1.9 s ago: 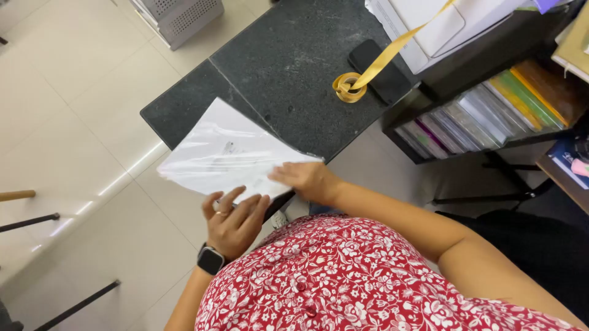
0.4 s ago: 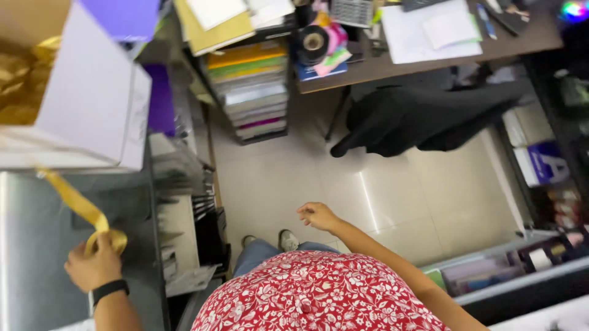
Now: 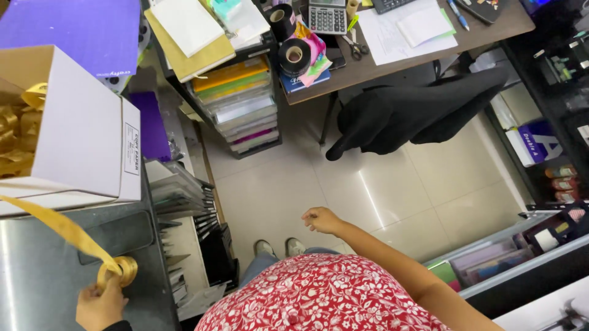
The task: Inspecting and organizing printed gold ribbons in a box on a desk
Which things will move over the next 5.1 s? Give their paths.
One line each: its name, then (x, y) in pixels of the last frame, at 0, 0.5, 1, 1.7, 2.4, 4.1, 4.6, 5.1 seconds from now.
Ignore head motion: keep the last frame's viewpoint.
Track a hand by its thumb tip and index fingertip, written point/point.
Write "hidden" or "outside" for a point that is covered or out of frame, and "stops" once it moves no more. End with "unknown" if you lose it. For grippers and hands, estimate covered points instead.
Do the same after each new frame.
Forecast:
roll of printed gold ribbon: (118, 271) (102, 273) outside outside (77, 137) (183, 152) (311, 94) (383, 61)
left hand: (116, 274)/(104, 289) (103, 272)/(88, 280) (70, 287)/(44, 299) (27, 286)/(26, 279) (35, 239)/(19, 237) (161, 184)/(139, 145) unknown
right hand: (305, 221)/(302, 220) (245, 222)/(240, 216) (63, 306)/(39, 291) (60, 175)/outside (135, 131)/(113, 121) (212, 182)/(215, 147) unknown

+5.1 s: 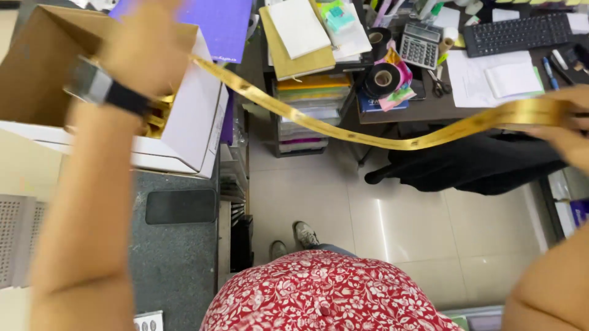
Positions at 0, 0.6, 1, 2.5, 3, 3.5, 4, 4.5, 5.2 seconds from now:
roll of printed gold ribbon: (532, 114) (382, 140) (362, 140) (286, 127) (237, 122) (194, 62) (189, 40) (174, 0) (158, 40)
left hand: (250, 58)/(250, 4) (320, 144)/(308, 155) (289, 154)/(282, 145) (287, 136)/(282, 131) (226, 130)/(229, 128) (177, 79)/(164, 84) (185, 48)/(170, 54) (178, 11)/(174, 23) (149, 50)/(149, 55)
right hand: (507, 133)/(514, 103) (386, 149)/(382, 131) (363, 155)/(357, 134) (293, 138)/(281, 119) (254, 133)/(234, 109) (221, 90)/(199, 63) (209, 48)/(186, 36) (198, 25)/(175, 11) (178, 61)/(159, 47)

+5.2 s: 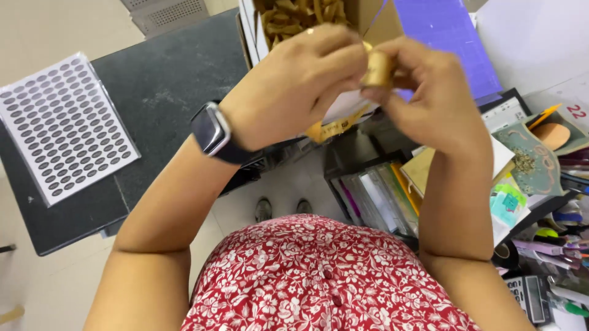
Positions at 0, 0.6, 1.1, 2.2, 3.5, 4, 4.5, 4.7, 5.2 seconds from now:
roll of printed gold ribbon: (375, 71) (359, 6) hidden (371, 16) (353, 73) (343, 61) (353, 50) (356, 60) (352, 60)
left hand: (359, 74)/(353, 77) (340, 9)/outside outside (359, 37)/outside (347, 78)/(339, 79) (334, 68)/(318, 64) (341, 58)/(326, 55) (348, 68)/(341, 68) (345, 65)/(341, 67)
right hand: (366, 91)/(371, 69) (357, 42)/(366, 12) outside (372, 40)/(376, 24) (346, 90)/(341, 60) (338, 85)/(336, 56) (354, 77)/(353, 41) (349, 74)/(349, 47) (348, 76)/(339, 45)

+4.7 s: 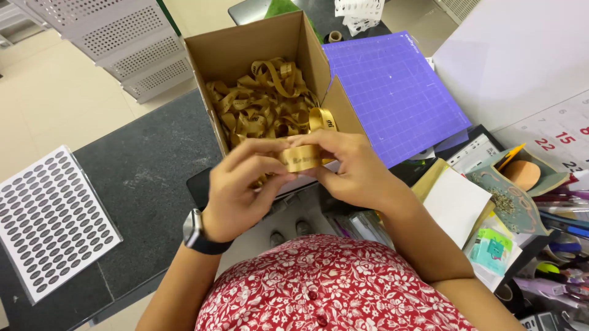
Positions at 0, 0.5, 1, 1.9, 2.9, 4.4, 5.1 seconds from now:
roll of printed gold ribbon: (301, 158) (298, 158) (293, 151) (291, 139) (297, 137) (295, 148) (296, 124)
left hand: (292, 170)/(285, 172) (289, 168)/(286, 171) (280, 161)/(271, 161) (283, 149)/(276, 152) (281, 150)/(274, 151) (285, 161)/(278, 164) (277, 139)/(263, 141)
right hand: (299, 167)/(295, 143) (300, 166)/(286, 141) (293, 166)/(286, 140) (300, 152)/(285, 125) (298, 155)/(293, 132) (298, 159)/(290, 131) (303, 148)/(295, 124)

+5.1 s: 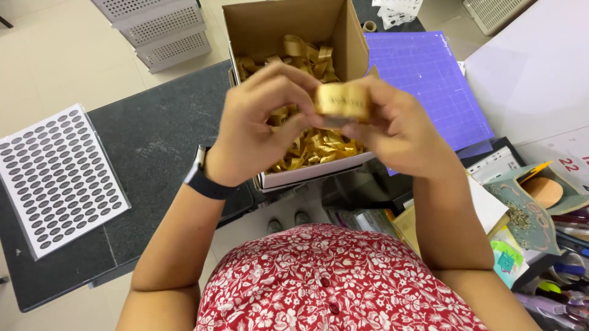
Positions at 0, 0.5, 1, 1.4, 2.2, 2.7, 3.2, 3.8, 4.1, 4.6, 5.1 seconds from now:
roll of printed gold ribbon: (341, 102) (346, 96) (339, 102) (334, 110) (343, 108) (336, 111) (334, 115) (572, 3) (534, 31) (472, 77) (390, 96)
left hand: (322, 115)/(309, 114) (332, 109)/(316, 111) (323, 115)/(310, 116) (320, 127)/(309, 127) (327, 124)/(316, 121) (314, 127)/(306, 128) (311, 124)/(307, 134) (301, 62)/(293, 74) (282, 37)/(280, 30) (305, 94)/(340, 18) (341, 110)/(354, 76)
right hand: (341, 129)/(337, 102) (343, 124)/(337, 91) (336, 130)/(334, 96) (336, 133)/(334, 102) (339, 135)/(338, 102) (336, 133)/(335, 101) (336, 135)/(334, 96) outside unknown

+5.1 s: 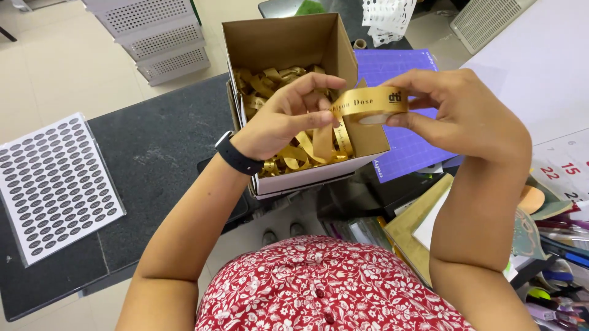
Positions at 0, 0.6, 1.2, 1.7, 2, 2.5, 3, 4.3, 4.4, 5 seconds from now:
roll of printed gold ribbon: (375, 105) (369, 105) (351, 111) (333, 116) (326, 115) (323, 125) (320, 128) (329, 134) (327, 144) (325, 129)
left hand: (331, 117)/(343, 87) (326, 107)/(321, 121) (311, 121)/(304, 83) (324, 126)/(313, 122) (317, 127)/(304, 126) (314, 136)/(302, 129) (306, 140)/(295, 140) (317, 148)/(304, 146) (317, 152)/(307, 155) (311, 142)/(303, 138)
right hand: (389, 122)/(379, 93) (378, 120)/(365, 93) (362, 122)/(349, 109) (331, 133)/(323, 113) (330, 134)/(321, 113) (325, 143)/(315, 124) (330, 146)/(312, 124) (330, 152)/(326, 127) (326, 158)/(320, 134) (325, 144)/(321, 121)

